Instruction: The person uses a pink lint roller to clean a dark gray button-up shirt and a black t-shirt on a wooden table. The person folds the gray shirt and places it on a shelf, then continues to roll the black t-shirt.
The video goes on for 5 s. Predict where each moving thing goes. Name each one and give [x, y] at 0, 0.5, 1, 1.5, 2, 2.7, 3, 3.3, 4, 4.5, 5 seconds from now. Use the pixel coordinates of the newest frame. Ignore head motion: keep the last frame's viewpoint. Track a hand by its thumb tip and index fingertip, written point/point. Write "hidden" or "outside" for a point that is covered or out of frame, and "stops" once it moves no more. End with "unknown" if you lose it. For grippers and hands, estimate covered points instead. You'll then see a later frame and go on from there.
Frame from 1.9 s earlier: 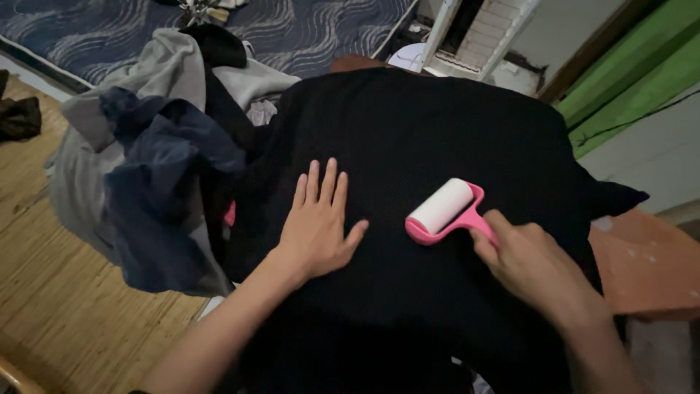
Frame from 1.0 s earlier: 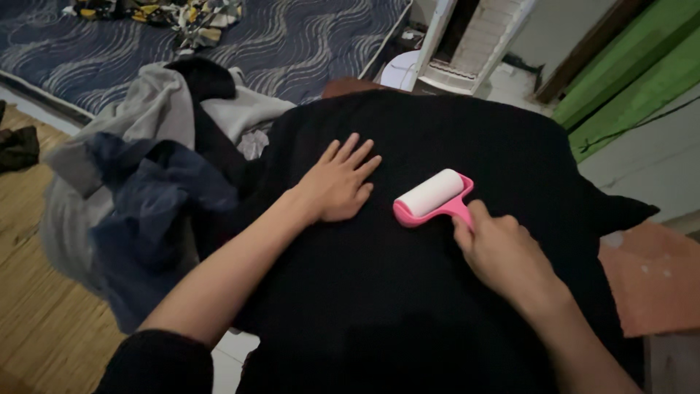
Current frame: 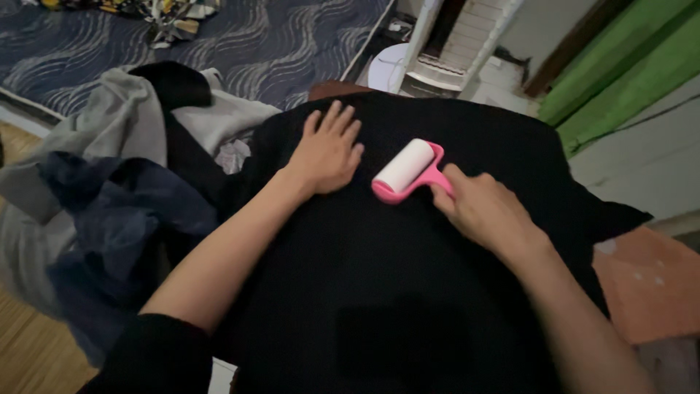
pink lint roller: [413, 174] [441, 168] [419, 135] [474, 195] [380, 154] [299, 112] [311, 118] [360, 140] [434, 128] [448, 143] [448, 153]
black t-shirt with gray lettering: [405, 235] [405, 235] [405, 235] [405, 235] [397, 223] [369, 219] [374, 224] [389, 222] [402, 243] stops
left hand: [360, 148]/[356, 121] [374, 153]/[378, 123] [367, 155]/[362, 121] [360, 136]/[363, 109] [303, 98]/[290, 86] [278, 96]/[272, 93] [276, 100]/[267, 99] [262, 104]/[240, 87] [380, 178]/[373, 133] [363, 160]/[358, 137] [397, 211]/[375, 158]
right hand: [434, 192]/[450, 190] [451, 183]/[468, 190] [426, 151]/[444, 148] [497, 209]/[508, 218] [399, 168]/[414, 173] [314, 124]/[331, 122] [328, 132]/[346, 131] [379, 148]/[396, 145] [441, 141]/[458, 142] [457, 159]/[473, 163] [457, 179]/[477, 179]

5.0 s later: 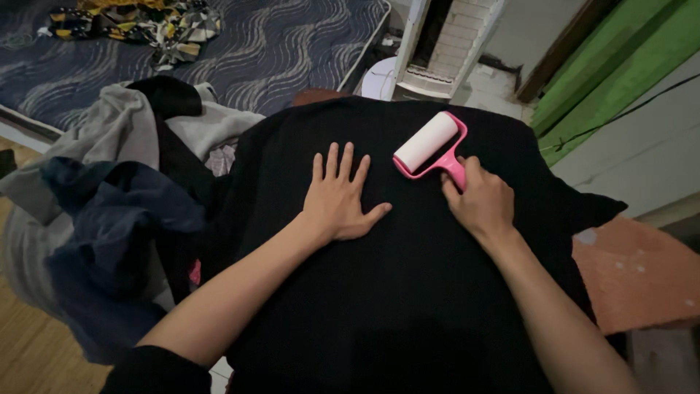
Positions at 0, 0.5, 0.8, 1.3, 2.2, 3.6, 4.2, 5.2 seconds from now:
pink lint roller: [434, 150] [380, 178] [356, 211] [415, 232] [415, 232] [415, 232] [447, 215] [414, 216]
black t-shirt with gray lettering: [399, 241] [399, 241] [399, 241] [385, 248] [422, 251] [420, 256] [432, 245] [435, 255]
left hand: [385, 207]/[364, 157] [360, 273]/[341, 216] [321, 286]/[292, 236] [294, 346]/[266, 287] [412, 367]/[380, 295] [398, 327]/[361, 268] [306, 190]/[293, 167] [307, 210]/[302, 161]
right hand: [445, 176]/[464, 175] [399, 195]/[410, 184] [381, 233]/[386, 212] [344, 146]/[326, 123] [418, 176]/[403, 140] [362, 212]/[335, 167] [475, 241]/[469, 198] [440, 224]/[434, 203]

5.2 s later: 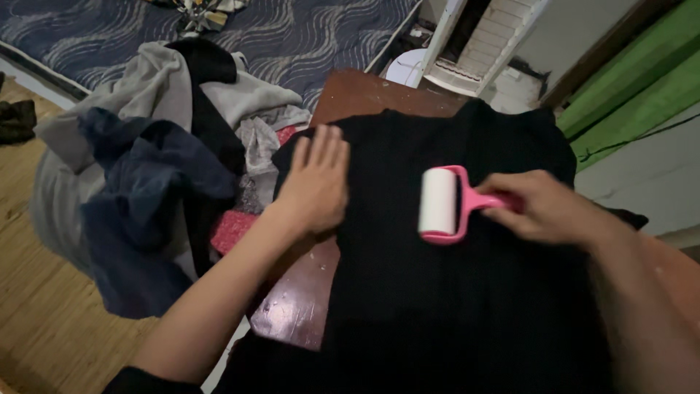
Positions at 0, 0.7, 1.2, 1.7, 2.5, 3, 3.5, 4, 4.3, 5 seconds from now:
pink lint roller: [457, 202] [417, 159] [399, 172] [396, 172] [361, 145] [340, 185] [354, 196] [350, 219] [390, 209] [357, 147]
black t-shirt with gray lettering: [459, 250] [466, 260] [461, 259] [460, 259] [461, 252] [455, 247] [450, 246] [447, 252] [445, 252] [452, 259]
left hand: [344, 190]/[343, 143] [364, 204]/[348, 151] [322, 129]/[302, 128] [308, 126]/[304, 124] [289, 125]/[283, 128] [285, 165]/[271, 154] [259, 159]/[254, 151] [252, 160]/[246, 142] [260, 157]/[249, 137] [349, 242]/[322, 191]
right hand: [479, 214]/[473, 193] [443, 173]/[442, 153] [425, 185]/[421, 165] [424, 185]/[420, 163] [387, 162]/[384, 140] [367, 198]/[364, 180] [380, 211]/[373, 189] [378, 234]/[370, 213] [413, 227]/[417, 207] [372, 169]/[384, 153]

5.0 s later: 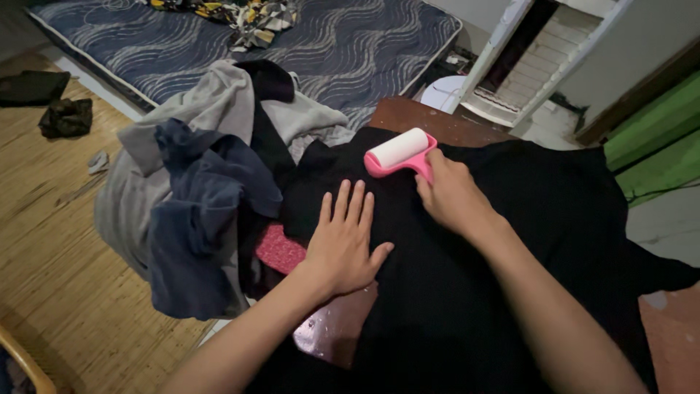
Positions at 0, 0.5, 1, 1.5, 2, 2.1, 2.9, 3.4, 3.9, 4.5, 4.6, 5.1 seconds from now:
pink lint roller: [405, 155] [428, 163] [411, 148] [400, 145] [397, 132] [399, 132] [419, 129] stops
black t-shirt with gray lettering: [492, 274] [499, 282] [503, 289] [511, 291] [505, 293] [502, 296] [521, 320] [550, 336] [552, 299] [569, 322] [578, 327] [627, 344]
left hand: [389, 246]/[367, 193] [403, 286]/[418, 275] [426, 319]/[430, 310] [380, 254]/[373, 219] [371, 238]/[366, 222] [371, 238]/[366, 223] [417, 279]/[444, 275] [522, 252]/[589, 225] [521, 197]/[564, 177] [616, 219]/[626, 213] [630, 228]/[642, 220] [594, 233]/[627, 222]
right hand: [418, 178]/[431, 164] [448, 183]/[454, 165] [431, 168]/[437, 153] [416, 167]/[423, 146] [416, 148]/[424, 127] [414, 150]/[424, 127] [439, 227]/[435, 220] [652, 308]/[642, 300] [682, 314]/outside [596, 232]/[598, 222] [625, 254]/[605, 242] outside

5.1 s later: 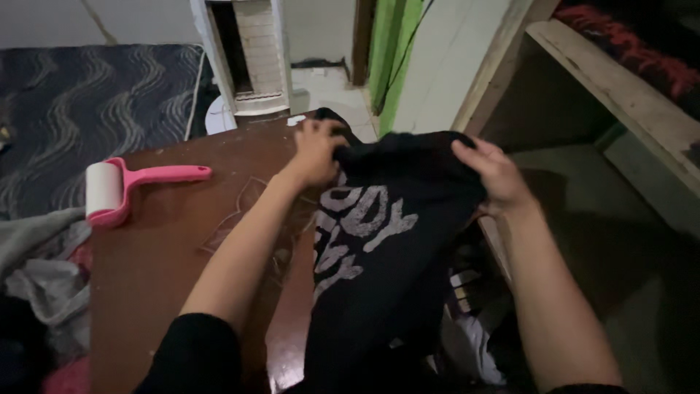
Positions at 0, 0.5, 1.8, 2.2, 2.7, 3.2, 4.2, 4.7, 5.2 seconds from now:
pink lint roller: [127, 184] [127, 184] [127, 184] [127, 184] [127, 184] [127, 184] [127, 184] [103, 200] [104, 199]
black t-shirt with gray lettering: [388, 235] [426, 224] [281, 295] [298, 266] [307, 273] [313, 230] [282, 239] [262, 252] [266, 255]
left hand: [336, 169]/[347, 149] [328, 145]/[332, 127] [74, 320]/[89, 310] [145, 210]/[129, 203] [189, 209]/[170, 204] [187, 166]/[187, 139] [219, 290]/[188, 287] [163, 263]/[147, 254] [163, 264]/[142, 249]
right hand: [460, 143]/[443, 141] [550, 120]/[531, 116] [359, 177]/[351, 177] [344, 164]/[342, 152] [329, 165]/[331, 152] [323, 127]/[335, 114] [250, 209]/[246, 194] [138, 197]/[128, 178] [133, 193]/[127, 182]

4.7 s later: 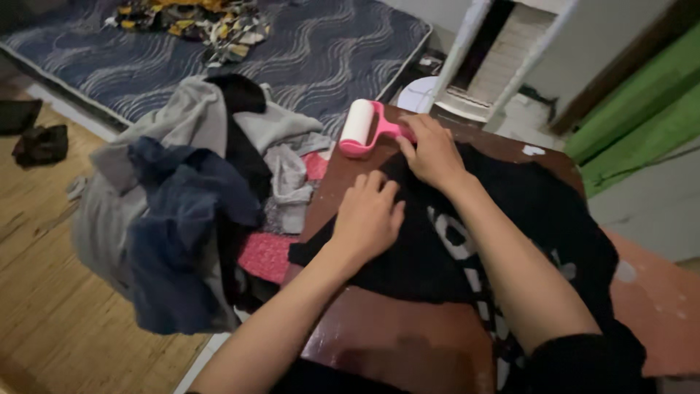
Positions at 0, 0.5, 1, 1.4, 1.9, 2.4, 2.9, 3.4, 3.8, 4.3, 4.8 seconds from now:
pink lint roller: [373, 128] [373, 128] [464, 135] [518, 181] [487, 181] [495, 181] stops
black t-shirt with gray lettering: [481, 246] [481, 251] [487, 253] [485, 249] [498, 253] [495, 256] [506, 262] [487, 255] [488, 243] [492, 244] [486, 258]
left hand: [401, 205]/[395, 191] [397, 205]/[389, 184] [371, 180]/[363, 165] [358, 125]/[354, 109] [417, 186]/[401, 168] [386, 206]/[393, 198] [328, 151]/[330, 128] [360, 201]/[332, 202] [403, 204]/[389, 197] [383, 155]/[376, 159] [381, 223]/[368, 209]
right hand: [399, 140]/[401, 121] [394, 134]/[396, 123] [485, 150]/[493, 135] [533, 197]/[542, 182] [499, 193]/[506, 176] [449, 252]/[462, 218] [500, 205]/[497, 203] [554, 251]/[573, 269] [539, 236]/[546, 224] [607, 205]/[623, 203] [578, 288]/[609, 311]

